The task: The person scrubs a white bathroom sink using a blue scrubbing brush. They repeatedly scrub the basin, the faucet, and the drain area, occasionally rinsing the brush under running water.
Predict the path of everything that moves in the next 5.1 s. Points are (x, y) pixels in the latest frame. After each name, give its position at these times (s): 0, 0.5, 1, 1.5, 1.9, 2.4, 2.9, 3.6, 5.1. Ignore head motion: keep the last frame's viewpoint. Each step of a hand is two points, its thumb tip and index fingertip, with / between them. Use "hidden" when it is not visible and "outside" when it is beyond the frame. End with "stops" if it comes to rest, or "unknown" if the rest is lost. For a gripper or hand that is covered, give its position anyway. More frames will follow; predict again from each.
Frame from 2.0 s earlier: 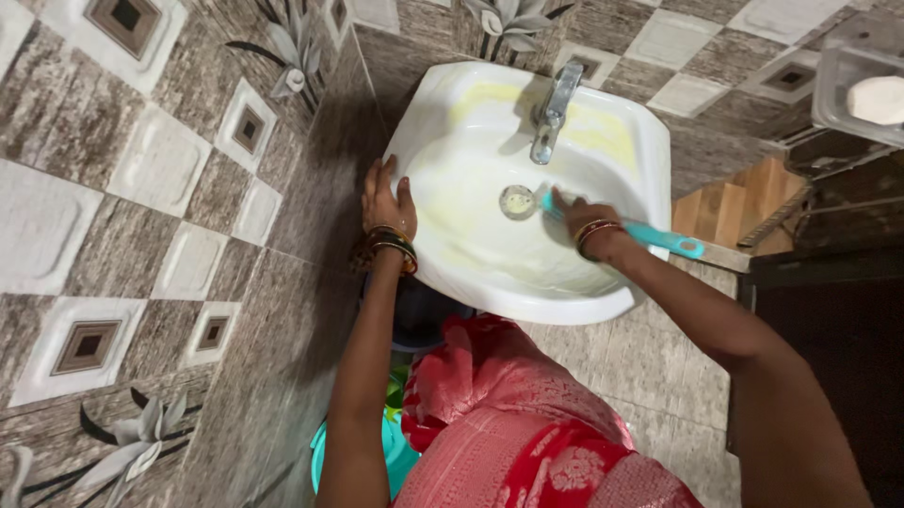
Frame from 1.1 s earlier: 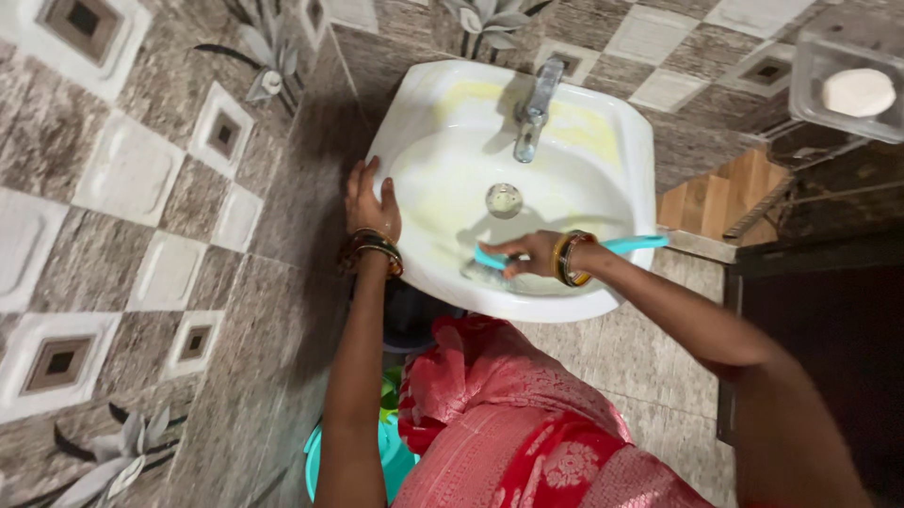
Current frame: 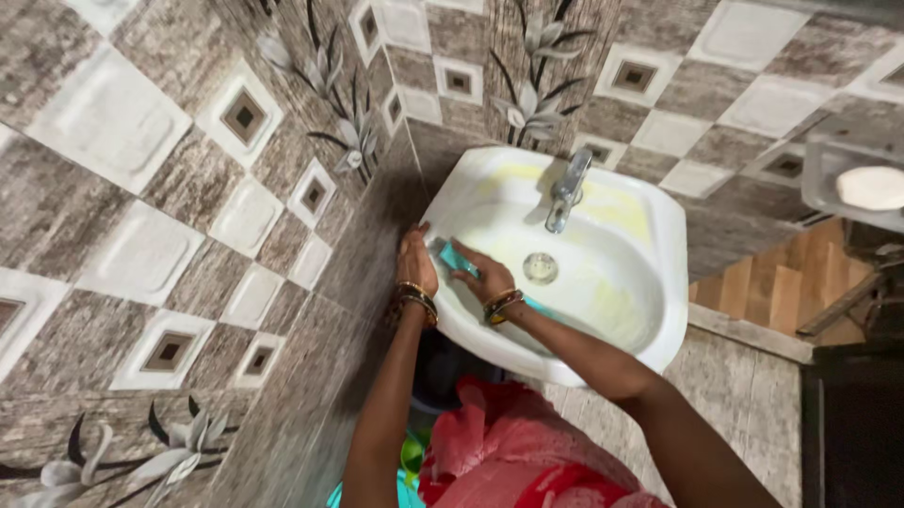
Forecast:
turquoise scrubbing brush: (494, 282) (502, 256) (546, 250) (582, 268) (609, 291) (614, 294) (571, 291) hidden (633, 297)
chrome faucet handle: (576, 167) (576, 167) (576, 167) (576, 167) (576, 167) (592, 165) (615, 164) (603, 171) (603, 171)
left hand: (414, 232)/(427, 224) (414, 235)/(416, 226) (429, 244)/(415, 220) (431, 247)/(416, 222) (448, 245)/(430, 217) (595, 201)/(603, 164) (636, 194)/(623, 153) (543, 217)/(565, 229) (619, 303)/(644, 310)
right hand: (457, 272)/(461, 237) (465, 245)/(469, 223) (524, 239)/(502, 214) (548, 251)/(539, 237) (560, 274)/(571, 246) (577, 281)/(578, 258) (552, 256)/(553, 251) (541, 233)/(535, 232) (644, 351)/(652, 323)

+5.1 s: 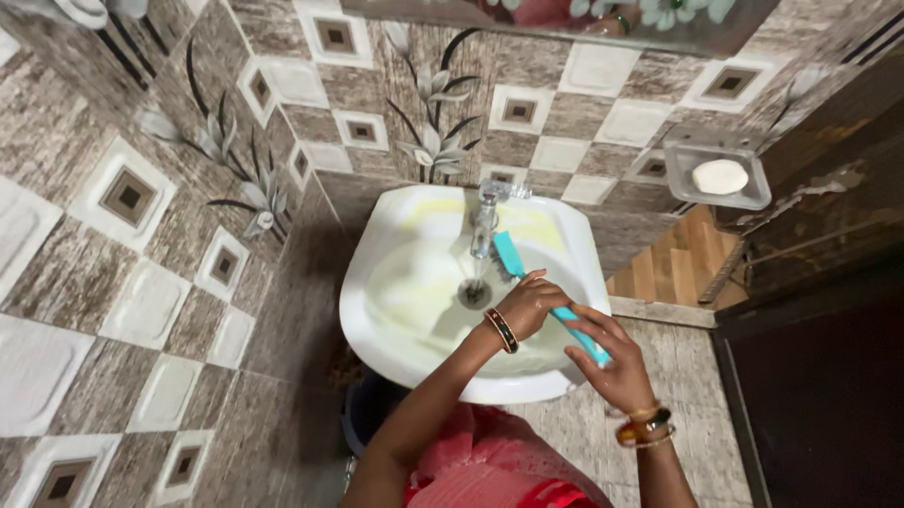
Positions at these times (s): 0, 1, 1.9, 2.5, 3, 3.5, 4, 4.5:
turquoise scrubbing brush: (551, 301) (536, 248) (532, 238) (527, 247) (533, 238) (544, 256) (547, 235) (533, 261)
chrome faucet handle: (506, 190) (498, 184) (489, 182) stops
left hand: (542, 306)/(565, 309) (514, 201)/(516, 196) (455, 239)/(451, 227) (529, 261)/(527, 231) (542, 256)/(542, 246) (520, 248)/(531, 218) (517, 290)/(522, 251) (502, 287)/(485, 251)
right hand: (567, 353)/(568, 324) (532, 271)/(544, 272) (528, 254)/(540, 259) (520, 267)/(533, 270) (536, 248)/(548, 257) (549, 269)/(560, 273) (552, 243)/(561, 253) (532, 280)/(543, 287)

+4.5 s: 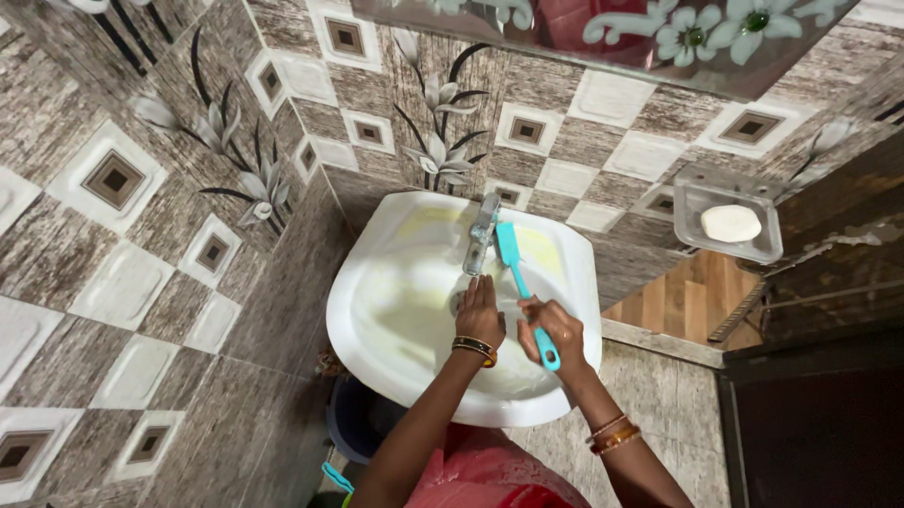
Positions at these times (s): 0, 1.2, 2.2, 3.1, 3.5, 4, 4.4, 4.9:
turquoise scrubbing brush: (525, 294) (520, 266) (548, 282) (558, 260) (563, 259) (562, 282) (560, 286) (552, 257)
left hand: (500, 315)/(486, 277) (476, 280)/(461, 255) (466, 279)/(464, 254) (466, 277)/(474, 261) (464, 276)/(463, 255) stops
right hand: (522, 313)/(532, 321) (519, 273)/(512, 275) (546, 287)/(538, 292) (573, 264)/(567, 278) (580, 262)/(579, 281) (576, 289)/(565, 299) (566, 289)/(562, 303) (566, 257)/(566, 277)

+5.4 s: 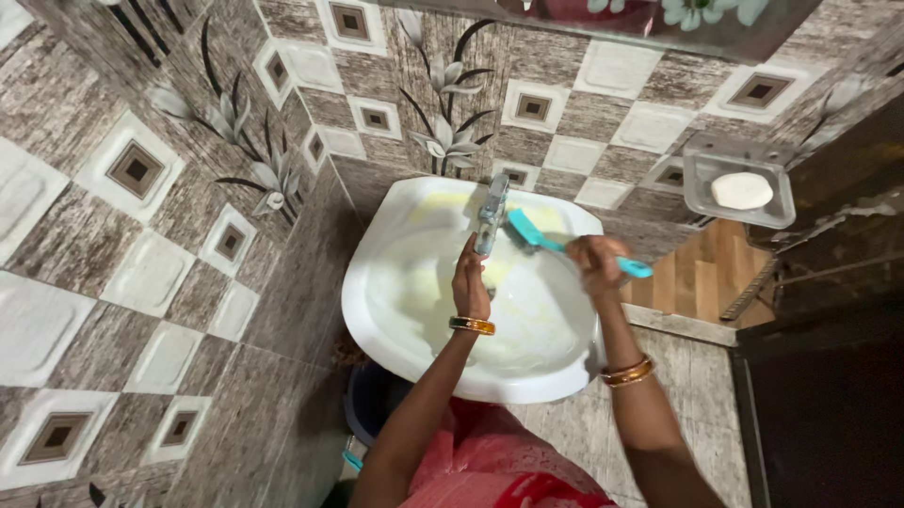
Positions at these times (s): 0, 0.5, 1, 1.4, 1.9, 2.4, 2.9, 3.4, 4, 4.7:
turquoise scrubbing brush: (573, 248) (561, 228) (523, 327) (397, 278) (412, 212) (429, 235) (424, 234) (431, 224) (454, 238) (444, 221)
left hand: (472, 257)/(472, 237) (472, 256)/(472, 236) (523, 339)/(523, 308) (395, 266)/(384, 233) (406, 206)/(409, 189) (430, 240)/(438, 221) (428, 230)/(432, 208) (442, 227)/(449, 206) (454, 239)/(459, 227) (450, 224)/(465, 206)
right hand: (601, 244)/(593, 266) (577, 218)/(578, 244) (526, 337)/(523, 351) (371, 310)/(391, 312) (391, 221)/(401, 233) (395, 234)/(405, 250) (400, 238)/(414, 252) (397, 227)/(412, 241) (425, 230)/(428, 245) (409, 223)/(420, 237)

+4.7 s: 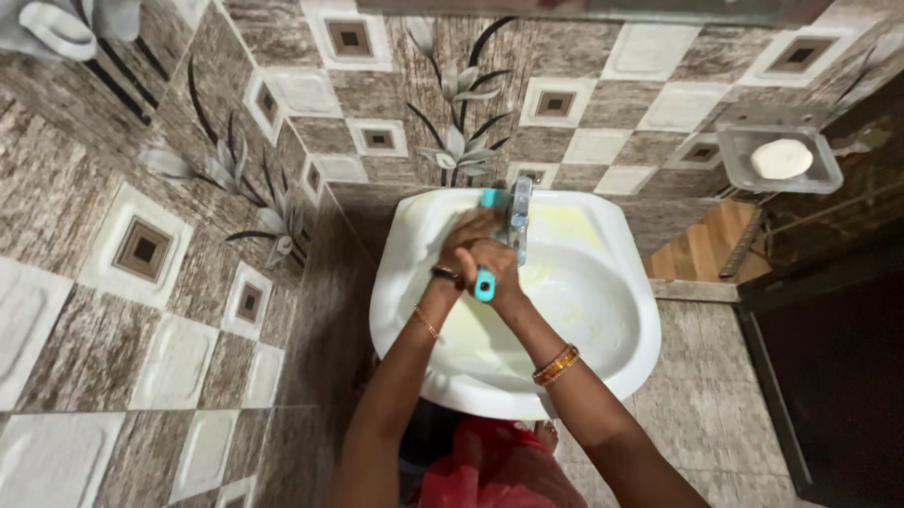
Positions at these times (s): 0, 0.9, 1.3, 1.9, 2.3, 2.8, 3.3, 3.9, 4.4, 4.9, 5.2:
turquoise scrubbing brush: (487, 244) (480, 236) (471, 247) (481, 244) (474, 240) (493, 246) (496, 275) (474, 248) (488, 257) (431, 304) (439, 227)
left hand: (487, 244)/(499, 223) (481, 232)/(484, 208) (470, 241)/(472, 214) (479, 237)/(484, 213) (478, 242)/(483, 216) (499, 244)/(506, 231) (498, 255)/(505, 231) (469, 241)/(466, 219) (451, 259)/(451, 247) (416, 308)/(401, 278) (423, 312)/(364, 291)
right hand: (460, 255)/(472, 268) (457, 243)/(462, 254) (445, 260)/(456, 267) (451, 251)/(461, 264) (448, 255)/(458, 266) (462, 252)/(472, 266) (466, 276)/(473, 282) (463, 255)/(464, 262) (504, 241)/(507, 267) (432, 301)/(442, 313) (433, 231)/(448, 247)

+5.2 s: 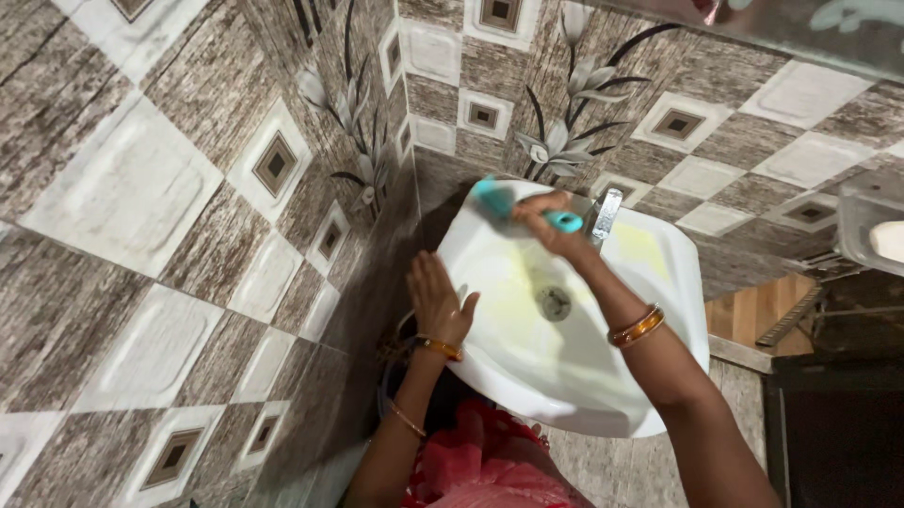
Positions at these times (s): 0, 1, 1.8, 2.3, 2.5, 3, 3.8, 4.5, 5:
turquoise scrubbing brush: (525, 210) (466, 223) (480, 254) (524, 242) (518, 255) (534, 270) (603, 355) (640, 303) (661, 265)
left hand: (481, 288)/(432, 251) (452, 296)/(401, 267) (408, 302)/(396, 276) (449, 288)/(414, 267) (461, 290)/(435, 260) (464, 273)/(450, 241) (466, 276)/(451, 242) (470, 277)/(453, 238) (473, 282)/(454, 242)
right hand: (519, 213)/(528, 233) (482, 178)/(482, 191) (481, 249)/(487, 258) (510, 247)/(512, 249) (501, 269)/(503, 264) (509, 276)/(520, 293) (590, 356)/(599, 372) (647, 296)/(633, 303) (666, 266)/(650, 284)

